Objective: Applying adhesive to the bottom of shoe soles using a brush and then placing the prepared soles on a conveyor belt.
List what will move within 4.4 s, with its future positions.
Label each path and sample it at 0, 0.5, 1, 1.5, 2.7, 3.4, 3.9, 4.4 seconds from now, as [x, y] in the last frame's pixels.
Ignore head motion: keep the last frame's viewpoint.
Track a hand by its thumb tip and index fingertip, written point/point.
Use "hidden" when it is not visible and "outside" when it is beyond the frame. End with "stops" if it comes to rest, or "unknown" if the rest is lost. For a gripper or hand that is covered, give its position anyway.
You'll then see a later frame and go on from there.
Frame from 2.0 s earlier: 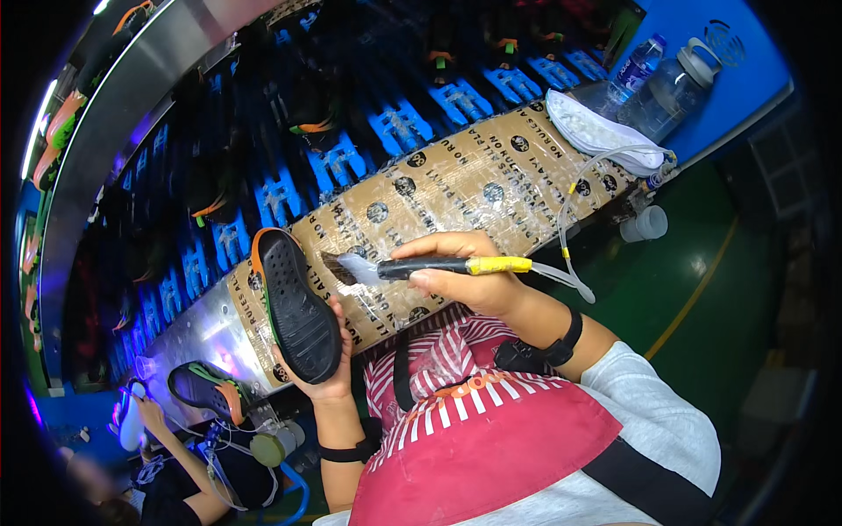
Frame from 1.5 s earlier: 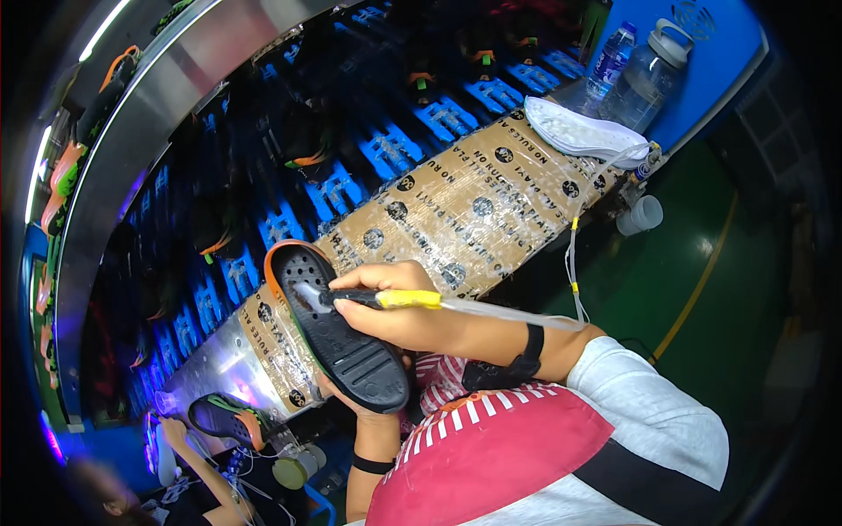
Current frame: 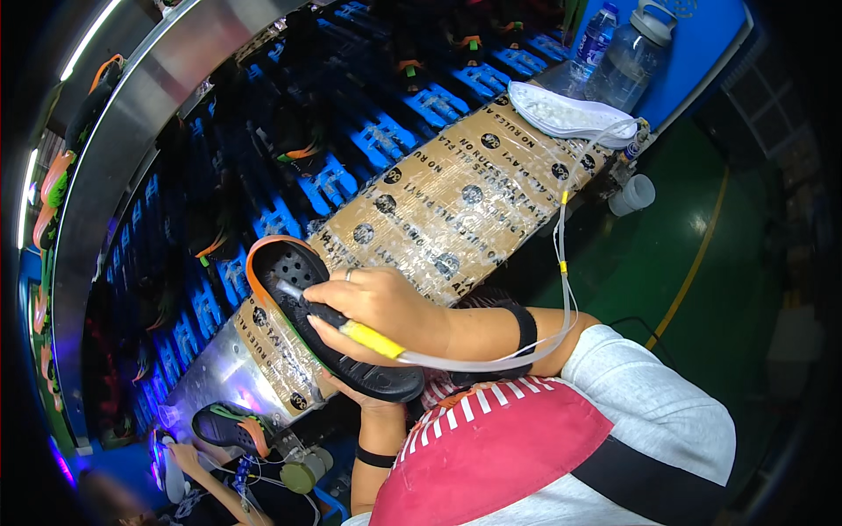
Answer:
glue brush with yellow-taped handle: [335, 320] [334, 329] [346, 388] [373, 393] [412, 394] [411, 393] [421, 386] [411, 362]
black sole with orange and green trim: [326, 325] [318, 325] [278, 318] [252, 334] [344, 309] [361, 345] [351, 354] [357, 338]
left hand: [320, 358]/[335, 313] [317, 357]/[328, 320] [289, 370]/[314, 305] [261, 384]/[291, 308] [286, 331]/[316, 302] [317, 331]/[340, 326] [309, 341]/[329, 338] [308, 341]/[327, 324]
right hand: [319, 326]/[322, 306] [321, 336]/[310, 312] [336, 389]/[320, 369] [369, 417]/[342, 402] [403, 393]/[380, 392] [421, 392]/[390, 394] [427, 382]/[396, 388] [401, 376]/[378, 365]

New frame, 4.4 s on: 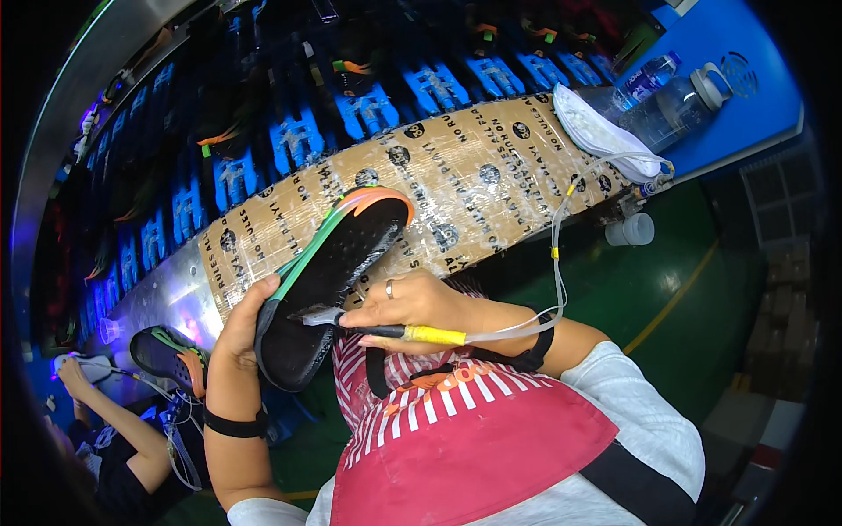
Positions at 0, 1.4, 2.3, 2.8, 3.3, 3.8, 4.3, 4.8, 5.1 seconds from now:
glue brush with yellow-taped handle: [384, 329] [410, 225] [471, 170] [474, 176] [478, 179] [476, 175] stops
black sole with orange and green trim: [329, 287] [303, 281] [280, 257] [280, 257] [280, 257] [280, 257] [280, 257] [273, 242] [216, 225]
left hand: [273, 276]/[296, 263] [227, 318]/[257, 287] [222, 322]/[179, 295] unknown
right hand: [368, 341]/[348, 323] [389, 237]/[383, 212] [467, 165]/[460, 157] [473, 173]/[464, 163] [478, 177]/[470, 168] [478, 173]/[469, 164] [475, 171]/[464, 161] unknown

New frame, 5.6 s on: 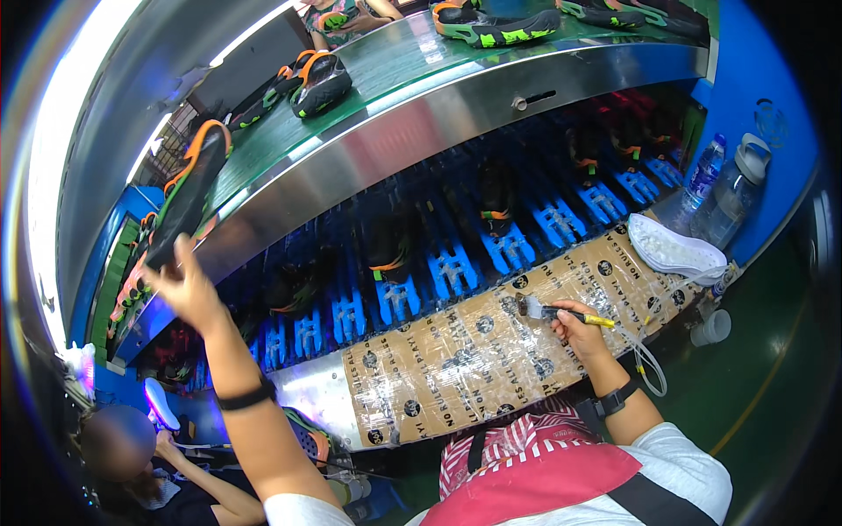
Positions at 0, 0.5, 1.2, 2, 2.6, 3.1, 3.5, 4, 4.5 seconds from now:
black sole with orange and green trim: [191, 195] [211, 168] stops
black sole with orange and green trim: [189, 200] [189, 200] [189, 200] [186, 190] [139, 318] [380, 387] [383, 370] [383, 370] [383, 379]
black sole with orange and green trim: hidden [167, 224] [168, 234] [171, 201] [236, 298] [342, 401] [340, 402] [331, 401] [332, 422]
left hand: [181, 246]/[166, 253] [174, 250]/[144, 243] [151, 249]/[144, 249] [181, 210]/[164, 204] [140, 427]/[107, 421] [399, 448]/[378, 450] [380, 436]/[363, 426] [362, 447]/[345, 432] [387, 410]/[387, 415]

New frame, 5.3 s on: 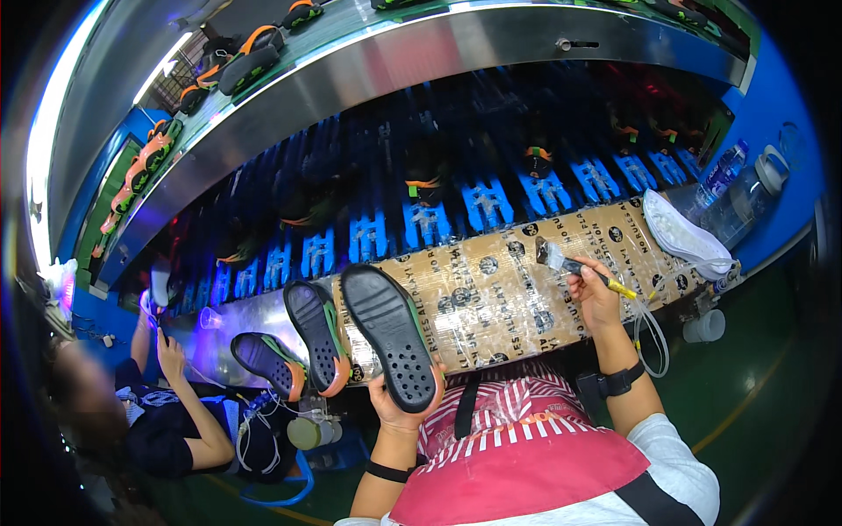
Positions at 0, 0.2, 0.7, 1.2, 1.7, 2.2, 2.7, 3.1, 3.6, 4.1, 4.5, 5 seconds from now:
glue brush with yellow-taped handle: [583, 271] [577, 270] [474, 327] [456, 354] [446, 395] [468, 373] [464, 374] [461, 394] [470, 398] [470, 412] [474, 413] [480, 415]
black sole with orange and green trim: [391, 338] [391, 329] [441, 335] [424, 331] [400, 318] [390, 318] [392, 317] [370, 313] [346, 311] [402, 303] [456, 318] [465, 337]
left hand: [379, 370]/[416, 347] [375, 353]/[420, 335] [431, 352]/[463, 334] [417, 356]/[453, 337] [399, 364]/[439, 346] [393, 357]/[432, 333] [387, 360]/[429, 334] [369, 350]/[405, 315] [346, 351]/[387, 315] [373, 345]/[402, 318] [406, 338]/[428, 326] [426, 338]/[443, 336]
right hand: [581, 268]/[573, 259] [576, 270]/[569, 260] [461, 326]/[465, 308] [447, 356]/[446, 336] [440, 391]/[437, 372] [446, 379]/[445, 356] [450, 383]/[448, 364] [448, 403]/[441, 379] [454, 417]/[438, 395] [461, 419]/[444, 404] [466, 425]/[447, 410] [468, 424]/[451, 412]

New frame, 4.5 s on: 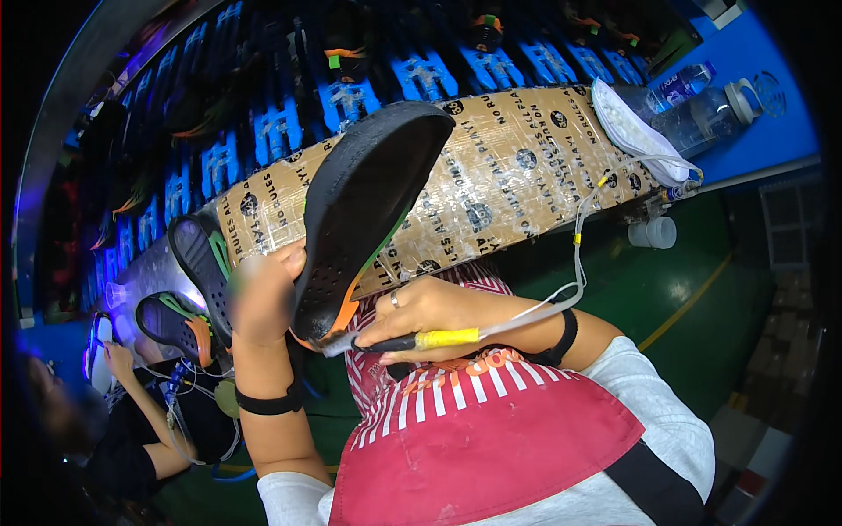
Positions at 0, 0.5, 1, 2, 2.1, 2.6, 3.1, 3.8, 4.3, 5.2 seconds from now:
glue brush with yellow-taped handle: [399, 342] [406, 342] [402, 323] [447, 221] [426, 225] [373, 217] [360, 231] [358, 255] [354, 292] [387, 333]
black sole with orange and green trim: [362, 221] [376, 243] [387, 246] [309, 260] [321, 259] [352, 261] [340, 260] [327, 241] [298, 218] [245, 234]
left hand: [300, 254]/[330, 235] [326, 251]/[349, 245] [336, 253]/[355, 248] [275, 293]/[322, 249] [284, 293]/[334, 249] [305, 299]/[352, 266] [302, 305]/[341, 267] [289, 294]/[342, 235] [285, 284]/[326, 224] [221, 293]/[263, 216]
right hand: [391, 358]/[364, 343] [394, 355]/[370, 343] [395, 348]/[371, 334] [425, 231]/[409, 211] [400, 235]/[385, 219] [353, 213]/[357, 193] [347, 241]/[348, 217] [338, 271]/[336, 243] [337, 305]/[333, 275] [372, 361]/[345, 328]

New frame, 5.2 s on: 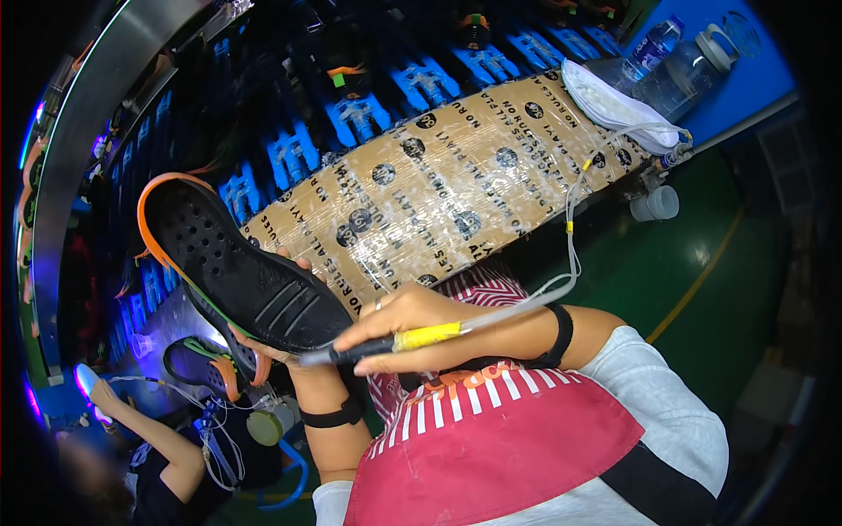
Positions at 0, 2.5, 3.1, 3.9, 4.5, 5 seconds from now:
glue brush with yellow-taped handle: [378, 346] [415, 268] [401, 271] [479, 156] [478, 159] [483, 167]
black sole with orange and green trim: [243, 274] [361, 288] [338, 279] [175, 311] hidden hidden
left hand: [230, 328]/[258, 255] [305, 290]/[339, 280] [285, 301]/[325, 274] [160, 457]/[129, 403] unknown
right hand: [367, 373]/[339, 347] [396, 288]/[385, 275] [390, 281]/[378, 261] [467, 158]/[461, 147] [470, 161]/[466, 152] [474, 168]/[472, 159]

